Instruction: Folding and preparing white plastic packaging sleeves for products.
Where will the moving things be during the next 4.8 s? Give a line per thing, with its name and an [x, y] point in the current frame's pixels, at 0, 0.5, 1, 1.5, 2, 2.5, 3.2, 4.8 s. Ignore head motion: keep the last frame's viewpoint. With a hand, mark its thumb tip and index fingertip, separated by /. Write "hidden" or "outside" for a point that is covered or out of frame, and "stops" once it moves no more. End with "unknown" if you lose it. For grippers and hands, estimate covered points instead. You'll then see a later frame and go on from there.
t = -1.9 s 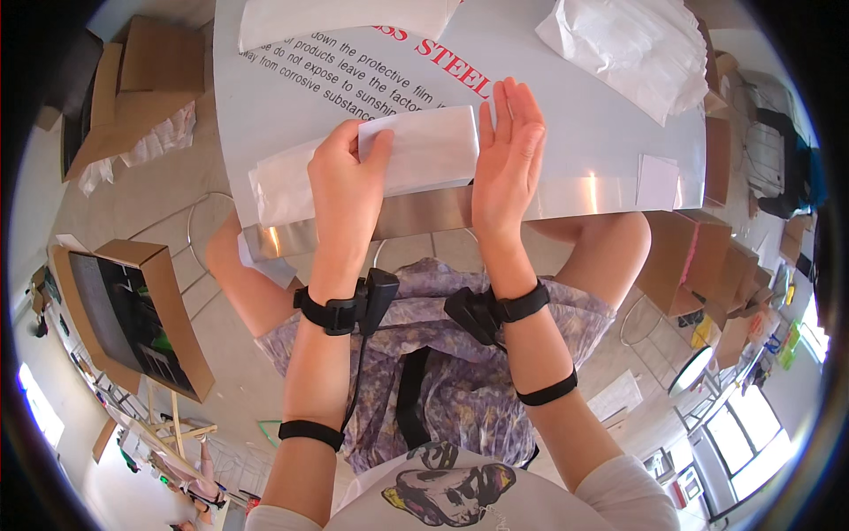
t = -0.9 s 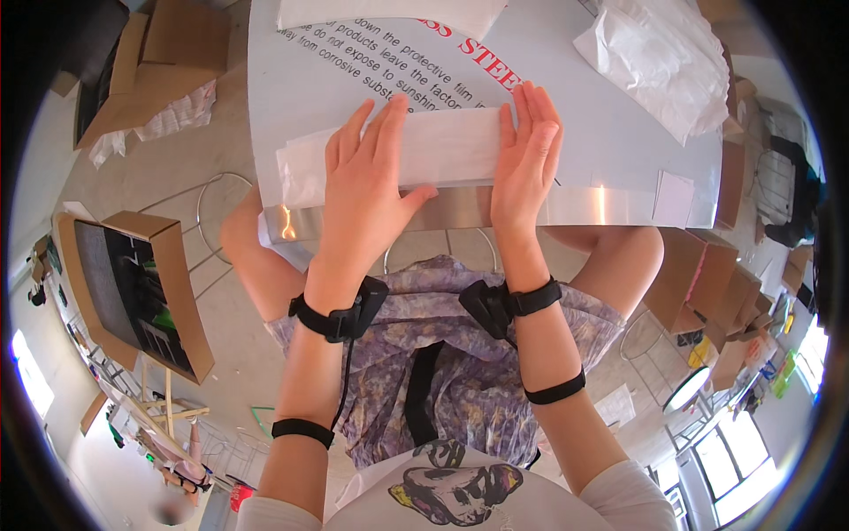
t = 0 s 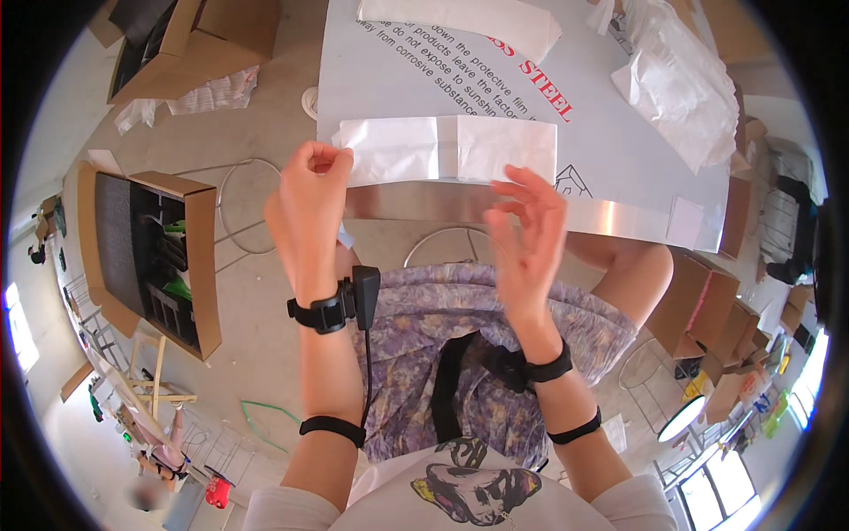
long white plastic sleeve: [448, 147] [506, 147] [491, 145] [472, 140] [509, 147] [516, 148] [487, 150] [503, 150]
left hand: [348, 157]/[336, 165] [447, 167]/[417, 130] [449, 172]/[403, 129] [375, 155]/[335, 133] [435, 171]/[411, 135] [427, 139]/[410, 137] [385, 160]/[321, 149] [469, 185]/[483, 93]
right hand: [487, 214]/[520, 170] [457, 171]/[464, 125] [483, 149]/[463, 132] [581, 152]/[560, 124] [616, 167]/[600, 145] [619, 167]/[602, 148] [621, 166]/[608, 150] [524, 183]/[548, 102]

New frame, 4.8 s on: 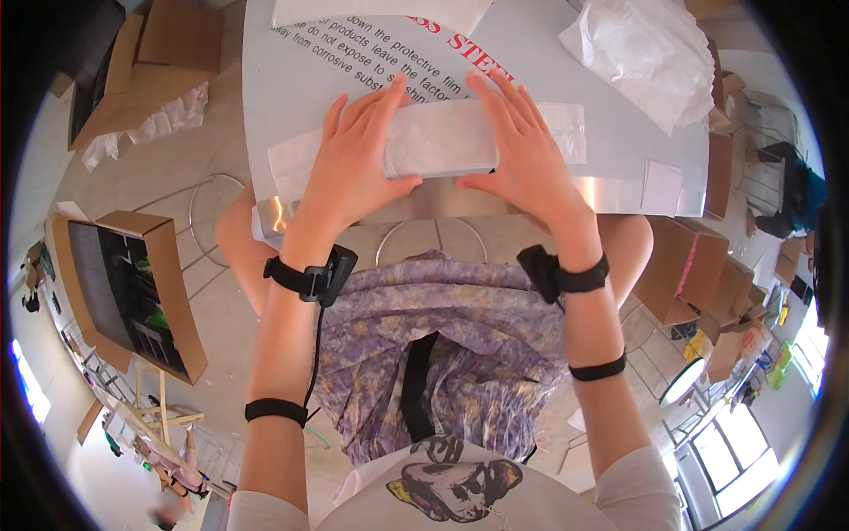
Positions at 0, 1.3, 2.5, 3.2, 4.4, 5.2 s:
left hand: [410, 178]/[405, 79] [396, 176]/[398, 85] [398, 176]/[403, 93] [446, 186]/[433, 128] [293, 167]/[267, 160] [287, 163]/[263, 156]

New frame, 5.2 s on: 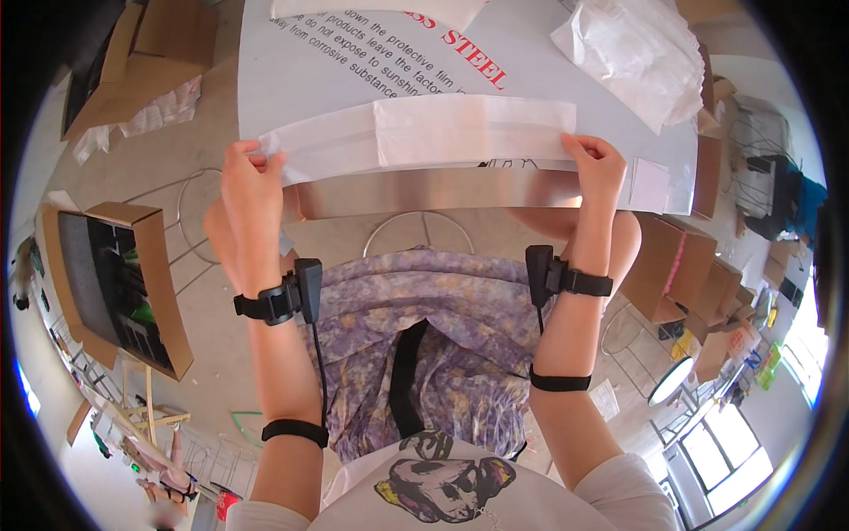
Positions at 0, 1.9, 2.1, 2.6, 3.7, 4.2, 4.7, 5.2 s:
long white plastic sleeve: [427, 130] [430, 128] [436, 131] [439, 131] [432, 125] [401, 131] [402, 126] [400, 135]
left hand: [279, 153]/[255, 146] [410, 159]/[368, 103] [359, 157]/[320, 114] [382, 146]/[341, 111] [308, 158]/[268, 141] [371, 159]/[347, 130] [386, 148]/[361, 117] [365, 143]/[346, 109]
right hand: [564, 137]/[573, 143] [445, 125]/[470, 110] [467, 129]/[484, 117] [476, 133]/[502, 110] [363, 183]/[375, 132] [416, 151]/[423, 131] [403, 153]/[419, 125] [415, 144]/[433, 115]

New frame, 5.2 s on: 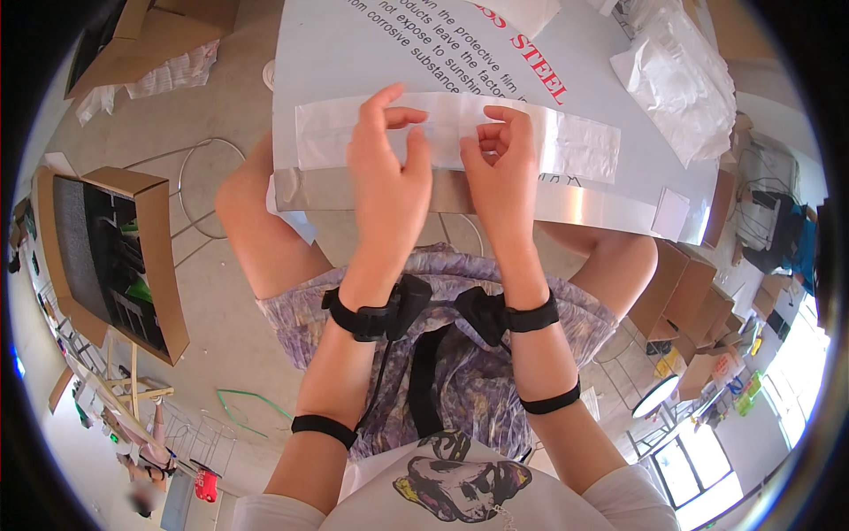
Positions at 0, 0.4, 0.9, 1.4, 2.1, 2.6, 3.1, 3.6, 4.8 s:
long white plastic sleeve: [454, 130] [454, 131] [495, 136] [516, 137] [503, 120] [501, 120] [514, 140] [464, 131] [461, 134]
left hand: [418, 133]/[403, 94] [400, 141]/[393, 103] [470, 147]/[474, 125] [516, 150]/[502, 143] [528, 147]/[519, 148] [532, 148]/[524, 149] [500, 155]/[504, 132] [387, 140]/[379, 112] [333, 132]/[311, 139]
right hand: [465, 142]/[487, 115] [516, 144]/[536, 118] [617, 163]/[626, 130] [617, 166]/[626, 133] [622, 167]/[631, 134] [622, 166]/[631, 133] [621, 165]/[633, 131] [486, 148]/[516, 106] [439, 117]/[450, 77]

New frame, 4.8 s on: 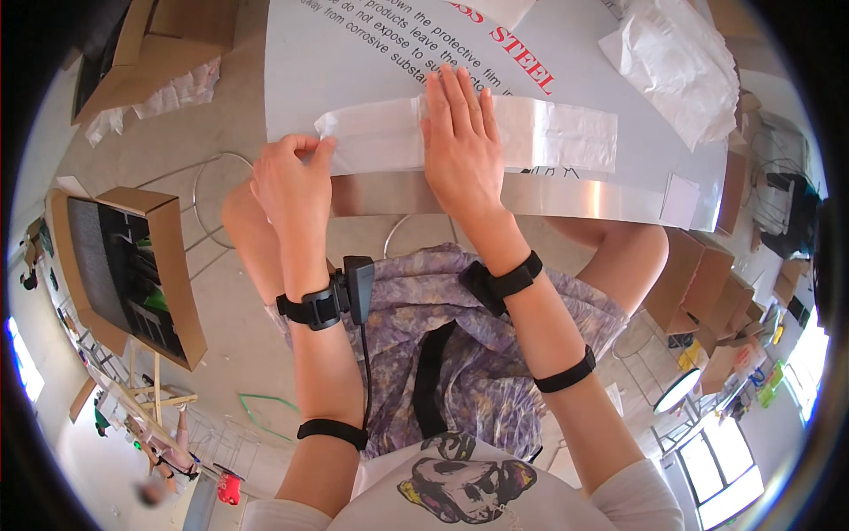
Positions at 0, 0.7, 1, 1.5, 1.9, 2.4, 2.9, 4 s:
long white plastic sleeve: [451, 134] [508, 117] [496, 131] [497, 131] [498, 130] [516, 133] [504, 133] [529, 121]
left hand: [327, 143]/[307, 150] [464, 145]/[426, 106] [421, 158]/[386, 116] [424, 137]/[383, 103] [423, 136]/[381, 102] [449, 113]/[454, 87] [439, 137]/[408, 88] [401, 101]/[377, 60]
right hand: [427, 118]/[434, 78] [468, 143]/[491, 116] [516, 138]/[542, 114] [524, 136]/[555, 106] [523, 136]/[556, 104] [552, 112]/[512, 86] [550, 113]/[510, 88] [576, 173]/[557, 154]

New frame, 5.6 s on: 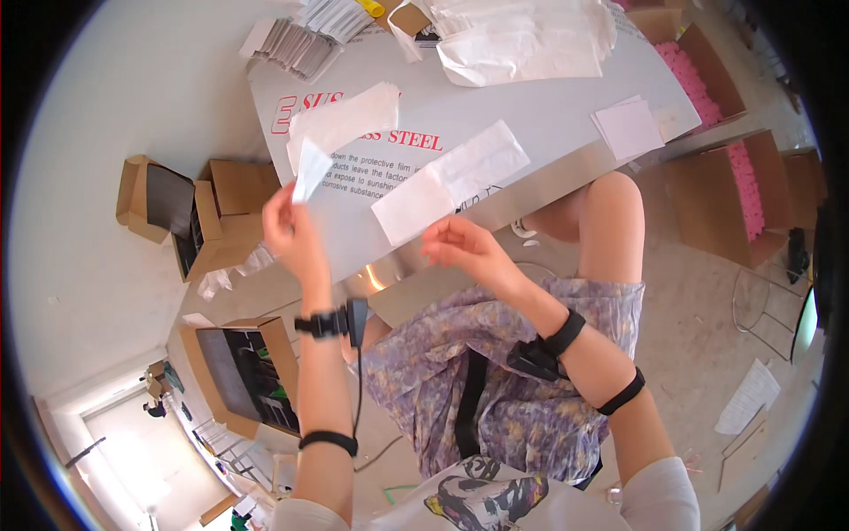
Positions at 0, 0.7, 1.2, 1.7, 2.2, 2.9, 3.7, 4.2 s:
folded white plastic sleeve: [312, 170] [388, 345] [383, 355] [388, 355] [378, 357] [361, 320] [322, 215] [375, 223]
left hand: [298, 195]/[295, 187] [396, 369]/[389, 363] [397, 378]/[391, 371] [395, 390]/[387, 376] [398, 382]/[388, 376] [368, 338]/[359, 328] [293, 248]/[295, 243] [344, 265]/[333, 273]
right hand: [432, 248]/[424, 241] [407, 390]/[403, 353] [413, 392]/[403, 370] [416, 391]/[408, 361] [407, 389]/[385, 363] [381, 343]/[367, 320] [365, 202]/[360, 199] [413, 184]/[428, 175]

